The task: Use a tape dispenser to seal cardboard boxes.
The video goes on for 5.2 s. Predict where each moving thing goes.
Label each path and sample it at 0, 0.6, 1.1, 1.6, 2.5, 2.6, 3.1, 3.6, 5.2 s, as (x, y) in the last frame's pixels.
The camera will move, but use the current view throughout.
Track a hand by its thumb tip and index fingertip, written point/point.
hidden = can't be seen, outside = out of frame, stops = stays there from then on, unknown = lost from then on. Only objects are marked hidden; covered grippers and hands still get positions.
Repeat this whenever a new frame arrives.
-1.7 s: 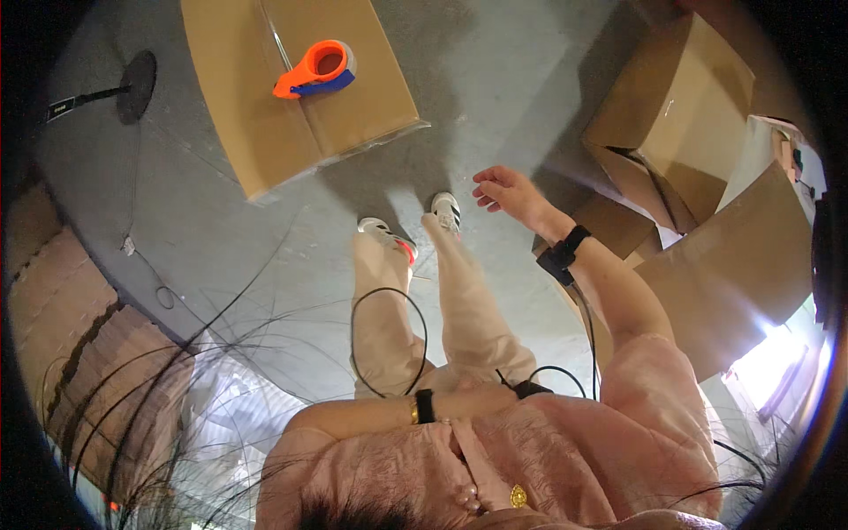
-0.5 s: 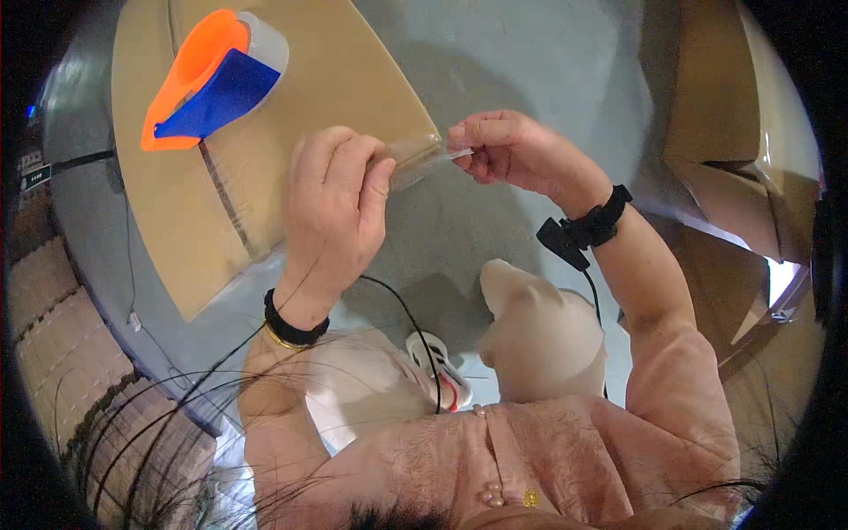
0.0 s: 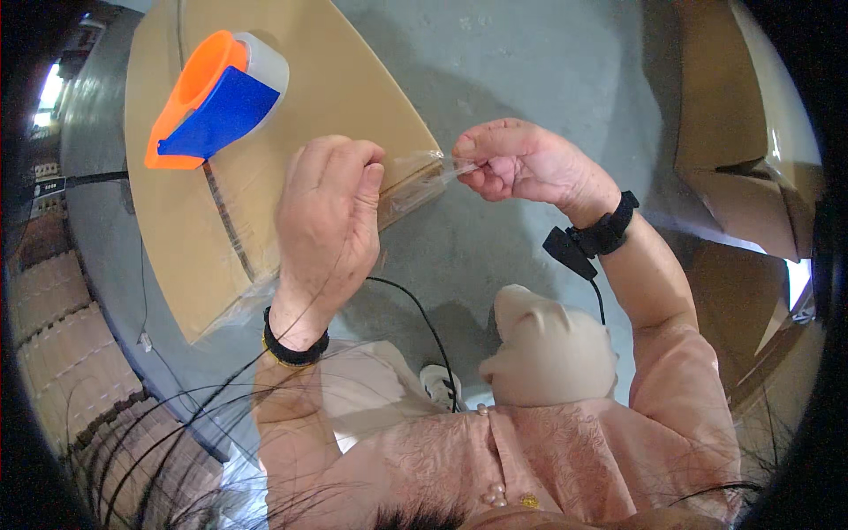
left hand: (375, 164)/(374, 156) (378, 166)/(365, 153) (386, 170)/(363, 156) (383, 170)/(352, 163) (393, 168)/(363, 162) (393, 167)/(362, 162) (393, 166)/(363, 164) (390, 161)/(356, 161) (223, 220)/(208, 201)
right hand: (468, 144)/(467, 165) (459, 128)/(463, 138) (456, 124)/(465, 140) (460, 148)/(448, 156) (460, 173)/(462, 176) (466, 172)/(466, 177) (457, 137)/(452, 158) (453, 166)/(454, 156) (410, 111)/(395, 78)

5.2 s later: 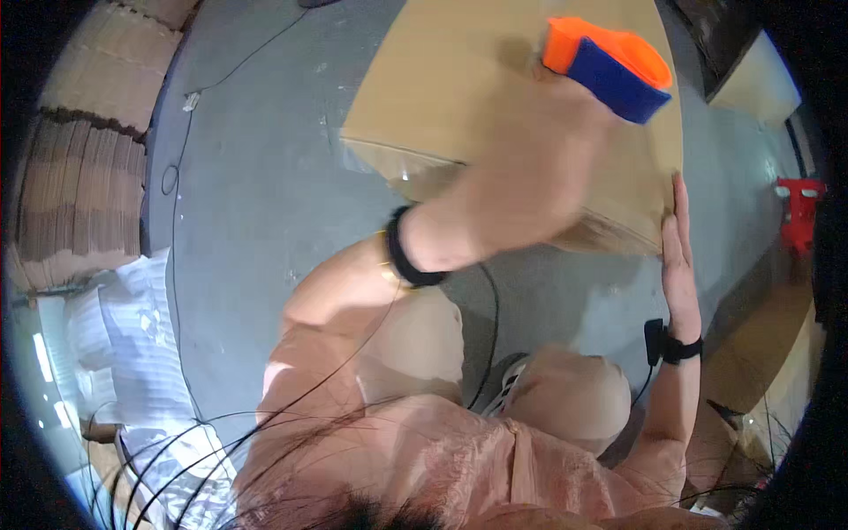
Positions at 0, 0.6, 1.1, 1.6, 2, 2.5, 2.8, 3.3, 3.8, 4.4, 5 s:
left hand: (586, 140)/(596, 123) (334, 126)/(349, 125) (328, 118)/(336, 122) (325, 118)/(337, 121) (325, 137)/(331, 134) (324, 142)/(335, 124) (343, 147)/(336, 123) (357, 142)/(343, 119) (348, 164)/(320, 137) (532, 218)/(544, 211) (606, 243)/(607, 242)

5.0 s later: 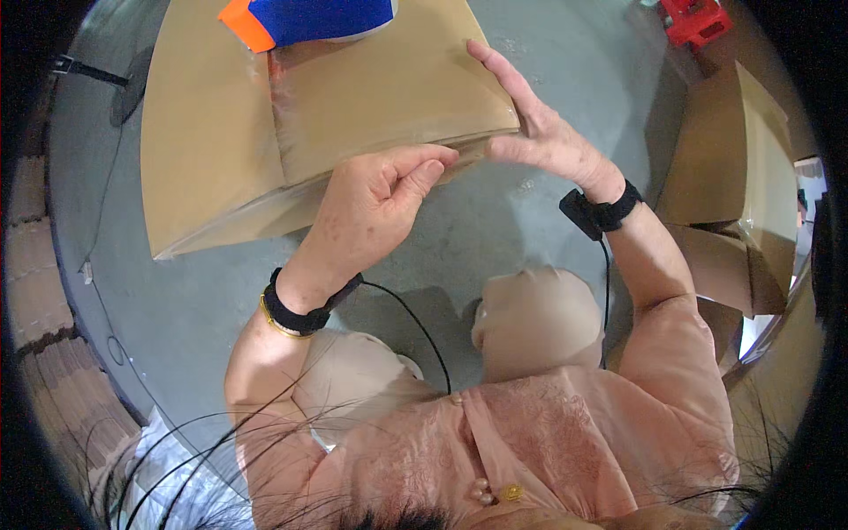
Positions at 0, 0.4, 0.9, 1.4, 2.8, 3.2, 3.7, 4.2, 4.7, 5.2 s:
orange and blue tape dispenser: (311, 19) (311, 19) (311, 19) (311, 19) (311, 19) (311, 19) (311, 19) (311, 19) (311, 19) (312, 0)
left hand: (439, 167)/(448, 161) (432, 171)/(438, 165) (436, 171)/(441, 166) (436, 169)/(441, 165) (187, 249)/(186, 248) (192, 252)/(186, 248) (197, 251)/(193, 246) (140, 245)/(138, 226) (204, 231)/(171, 226) (347, 310)/(302, 252)
right hand: (486, 126)/(477, 46) (490, 164)/(484, 54) (514, 150)/(512, 114) (496, 160)/(506, 161) (435, 89)/(426, 56) (432, 87)/(422, 52) (429, 98)/(415, 61) (414, 92)/(401, 56) (422, 102)/(417, 59) (330, 27)/outside

